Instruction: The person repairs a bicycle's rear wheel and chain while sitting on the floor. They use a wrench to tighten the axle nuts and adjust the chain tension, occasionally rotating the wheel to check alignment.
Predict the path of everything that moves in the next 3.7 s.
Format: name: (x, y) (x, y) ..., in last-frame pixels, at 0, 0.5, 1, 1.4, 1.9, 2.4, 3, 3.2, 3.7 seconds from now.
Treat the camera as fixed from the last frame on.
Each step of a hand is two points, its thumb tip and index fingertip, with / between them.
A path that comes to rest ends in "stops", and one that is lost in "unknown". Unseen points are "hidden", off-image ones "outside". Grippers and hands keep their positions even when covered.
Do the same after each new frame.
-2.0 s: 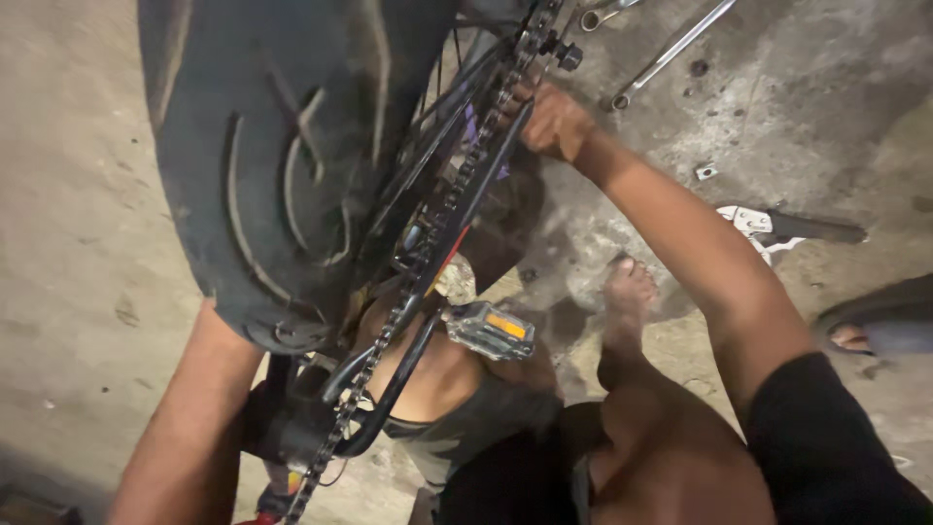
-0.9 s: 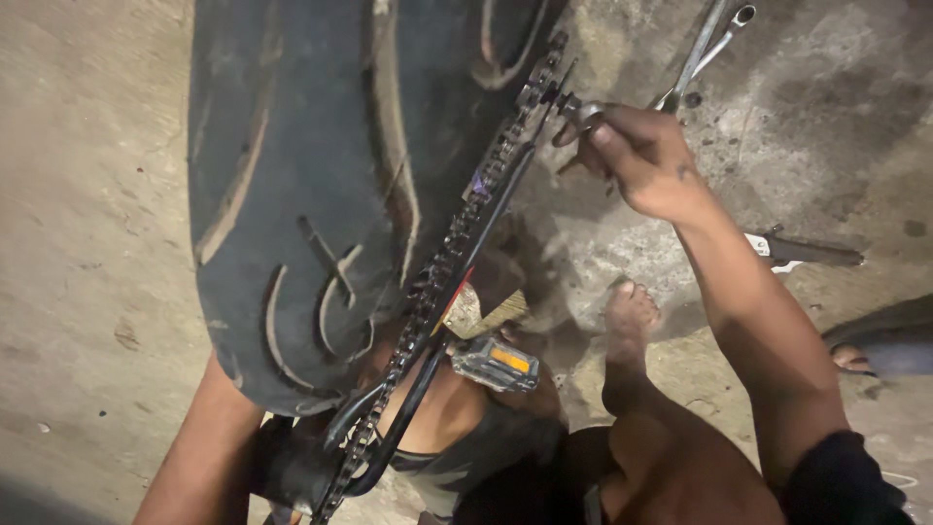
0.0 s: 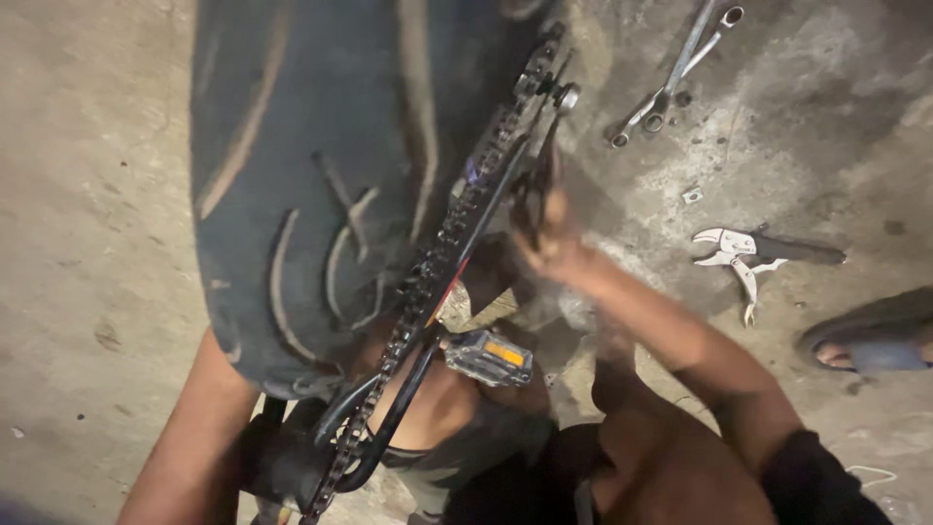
silver combination wrench: (548, 149) (643, 149) (550, 148) (519, 245) (657, 183) (615, 198) (575, 212) (579, 211) (600, 93)
black fat-tire bicycle: (364, 241) (376, 252) (383, 245) (400, 254) (407, 255) (397, 255) (421, 258) (402, 255) (387, 261)
left hand: (332, 226)/(342, 174) (331, 229)/(352, 184) (316, 222)/(351, 191) (346, 234)/(356, 211) (365, 241)/(371, 214) (340, 230)/(363, 206) (373, 245)/(368, 204) (357, 233)/(374, 211) (327, 220)/(343, 191)
right hand: (506, 194)/(539, 144) (598, 123)/(646, 100) (537, 179)/(526, 167) (503, 277)/(519, 215) (623, 157)/(662, 125) (544, 195)/(539, 172) (558, 232)/(589, 164) (592, 213)/(581, 200) (610, 103)/(599, 81)

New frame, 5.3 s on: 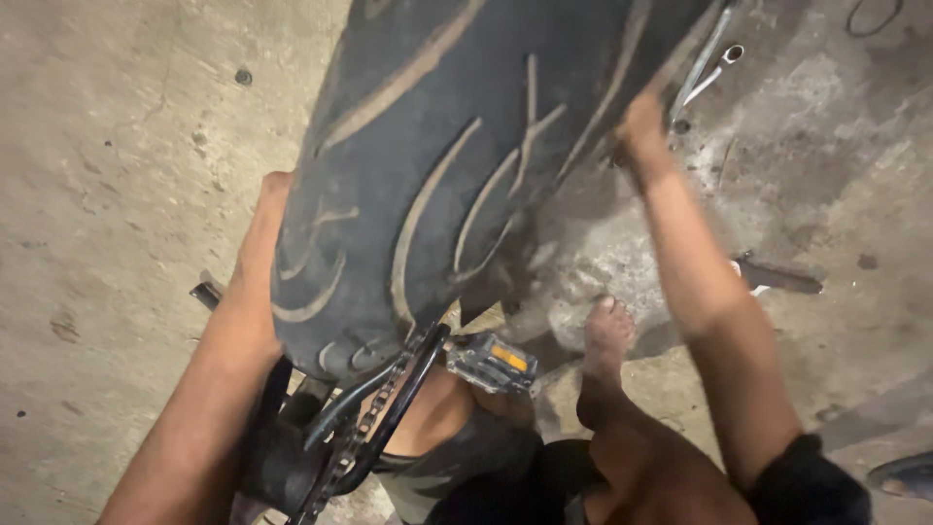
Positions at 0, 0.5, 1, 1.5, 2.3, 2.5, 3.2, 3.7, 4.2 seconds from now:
silver combination wrench: hidden hidden (514, 290) (526, 255) (549, 188) (596, 161) (697, 52) (731, 39) (780, 20)
black fat-tire bicycle: (408, 248) (425, 247) (425, 251) (412, 243) (403, 234) (395, 241) (413, 242) (424, 265) (440, 245)
left hand: (382, 234)/(395, 208) (378, 227)/(375, 205) (383, 230)/(380, 192) (389, 233)/(399, 205) (382, 232)/(383, 209) (382, 227)/(391, 206) (378, 206)/(368, 184) (378, 172)/(369, 160) (373, 188)/(361, 176)
right hand: (606, 80)/(614, 51) (523, 241)/(522, 217) (503, 288)/(528, 265) (647, 34)/outside (490, 297)/(519, 252) (550, 218)/(595, 173) (707, 97)/(797, 35) (449, 479)/(411, 387) (666, 209)/(717, 121)

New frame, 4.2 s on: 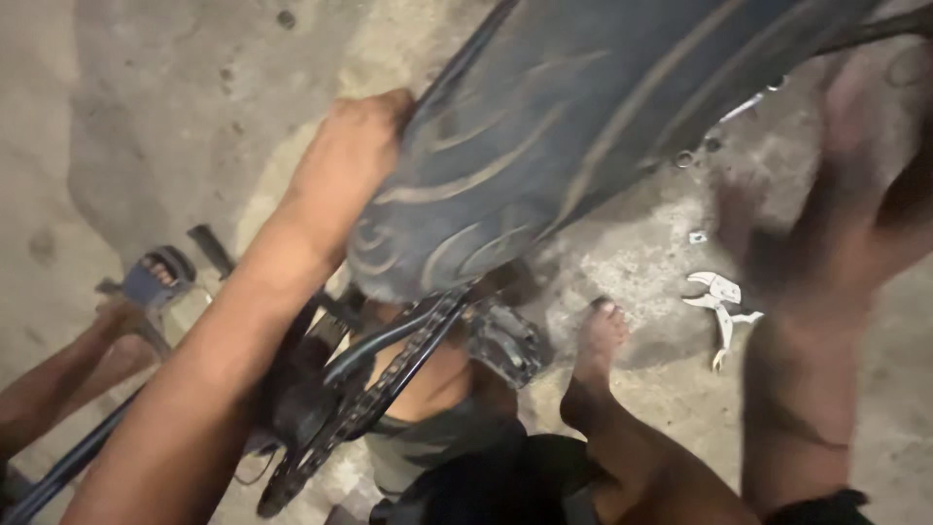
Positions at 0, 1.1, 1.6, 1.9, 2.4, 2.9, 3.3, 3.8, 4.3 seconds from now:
silver combination wrench: (872, 32) (563, 268) (567, 264) (568, 263) (572, 259) (627, 228) (693, 192) (827, 117) (639, 236)
black fat-tire bicycle: (474, 211) (470, 212) (476, 220) (478, 222) (473, 225) (473, 216) (467, 229) stops
left hand: (419, 141)/(408, 128) (404, 154)/(401, 132) (440, 135)/(408, 120) (441, 131)/(409, 117) (437, 128)/(403, 115) (399, 130)/(394, 123) (400, 137)/(393, 128) (422, 130)/(398, 124) (431, 137)/(402, 128)
right hand: (710, 208)/(790, 122) (521, 284)/(561, 230) unknown

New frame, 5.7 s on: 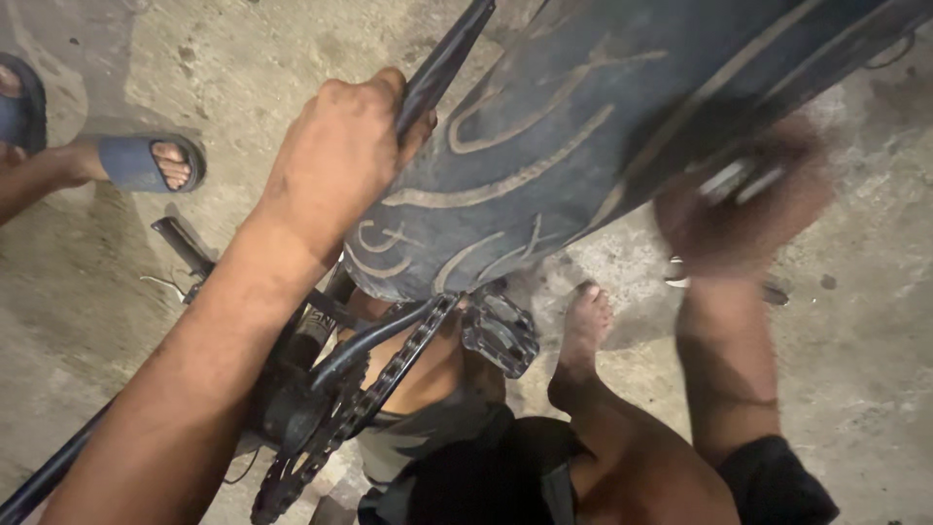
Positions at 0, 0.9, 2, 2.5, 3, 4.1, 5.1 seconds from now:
silver combination wrench: (736, 181) hidden hidden hidden hidden (559, 245) (743, 168)
black fat-tire bicycle: (459, 219) (456, 217) (450, 227) (446, 222) (456, 210) (454, 232) (346, 261)
left hand: (428, 120)/(390, 112) (405, 113)/(387, 106) (425, 117)/(397, 103) (424, 115)/(394, 97) (410, 118)/(391, 110) (429, 116)/(401, 99) (477, 69)/(485, 62)
right hand: (684, 139)/(760, 106) (531, 239)/(528, 205) (625, 217)/(667, 171) unknown

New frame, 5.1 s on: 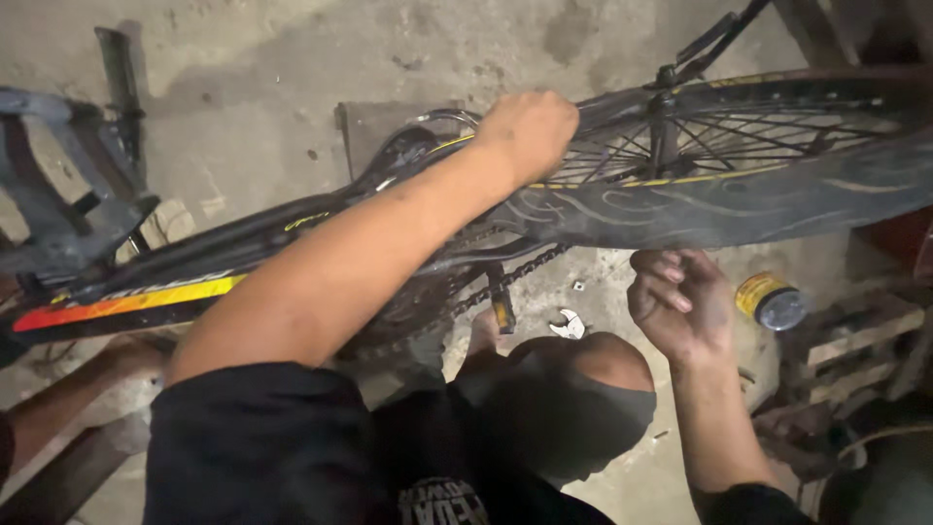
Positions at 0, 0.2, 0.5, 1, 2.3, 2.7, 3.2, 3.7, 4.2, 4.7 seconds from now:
silver combination wrench: (676, 268) (678, 263) (696, 269) (730, 280) (659, 251) (683, 261) (655, 319) outside outside outside
black fat-tire bicycle: (488, 211) (485, 216) (485, 218) (504, 208) (534, 212) (515, 218) (416, 255) (416, 255) (564, 181) (551, 158)
left hand: (554, 133)/(555, 131) (554, 128)/(557, 128) (554, 130)/(556, 130) (549, 143)/(548, 138) (505, 143)/(492, 121) (548, 135)/(521, 115) (542, 28)/(522, 18) (526, 289)/(502, 228) (647, 203)/(548, 187) (667, 131)/(584, 149)
right hand: (684, 250)/(682, 263) (681, 243)/(678, 248) (682, 243)/(678, 236) (721, 236)/(688, 228) (659, 235)/(709, 217) (695, 231)/(702, 219) (650, 299)/(646, 293) outside outside outside

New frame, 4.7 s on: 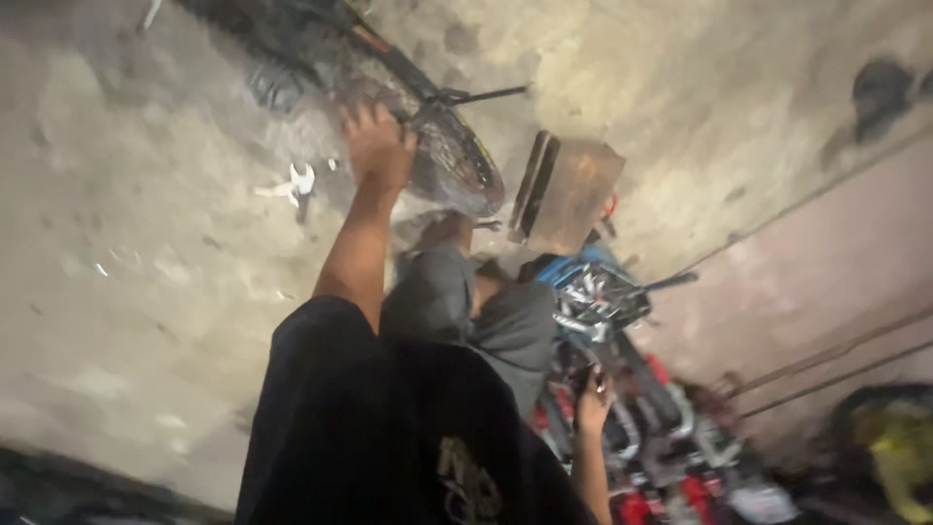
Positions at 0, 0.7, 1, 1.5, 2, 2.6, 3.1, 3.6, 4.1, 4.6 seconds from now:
silver combination wrench: (599, 382) (757, 171) (700, 91) outside (563, 3) outside outside outside (526, 64) (519, 63)
black fat-tire bicycle: (343, 66) (365, 86) (386, 103) (396, 103) stops
left hand: (410, 128)/(378, 95) (464, 171)/(421, 183) (469, 171)/(425, 188) (549, 98)/(529, 92) (546, 122)/(531, 113) (443, 58)/(423, 45) (499, 149)/(491, 135) (516, 135)/(502, 125) (499, 76)/(476, 67) (482, 65)/(476, 52)
right hand: (599, 361)/(590, 357) (736, 198)/(736, 177) (848, 235)/(855, 230) outside (553, 32)/(564, 16) (572, 21)/(579, 2) (596, 26)/(610, 13) (593, 27)/(605, 14) (525, 75)/(536, 92) (520, 86)/(540, 96)

